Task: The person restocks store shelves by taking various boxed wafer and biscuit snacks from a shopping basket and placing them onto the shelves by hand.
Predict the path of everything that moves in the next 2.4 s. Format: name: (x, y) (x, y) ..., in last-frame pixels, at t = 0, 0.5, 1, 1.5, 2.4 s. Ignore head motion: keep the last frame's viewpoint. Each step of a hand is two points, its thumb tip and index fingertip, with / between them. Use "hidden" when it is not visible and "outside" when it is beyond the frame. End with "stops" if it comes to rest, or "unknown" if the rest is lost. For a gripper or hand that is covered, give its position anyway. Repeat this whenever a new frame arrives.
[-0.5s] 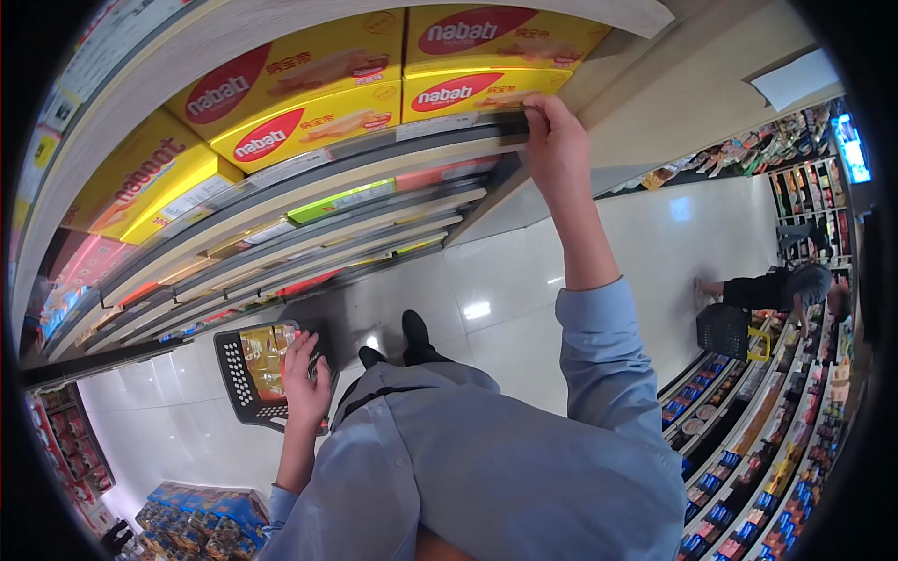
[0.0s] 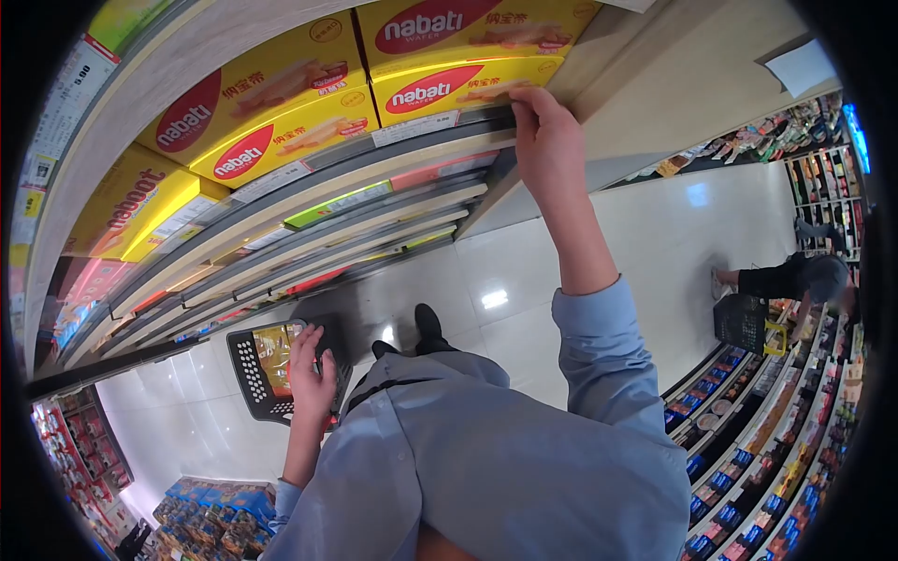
black shopping basket with red handle: (274, 370) (274, 370) (274, 370) (263, 400) (265, 403)
left hand: (327, 353)/(320, 330) (334, 358)/(327, 335) (328, 378)/(309, 355) (311, 431)/(293, 407) (324, 437)/(324, 421)
right hand: (519, 103)/(516, 97) (518, 104)/(516, 97) (461, 212)/(456, 203) (325, 429)/(318, 403) (296, 427)/(296, 413)

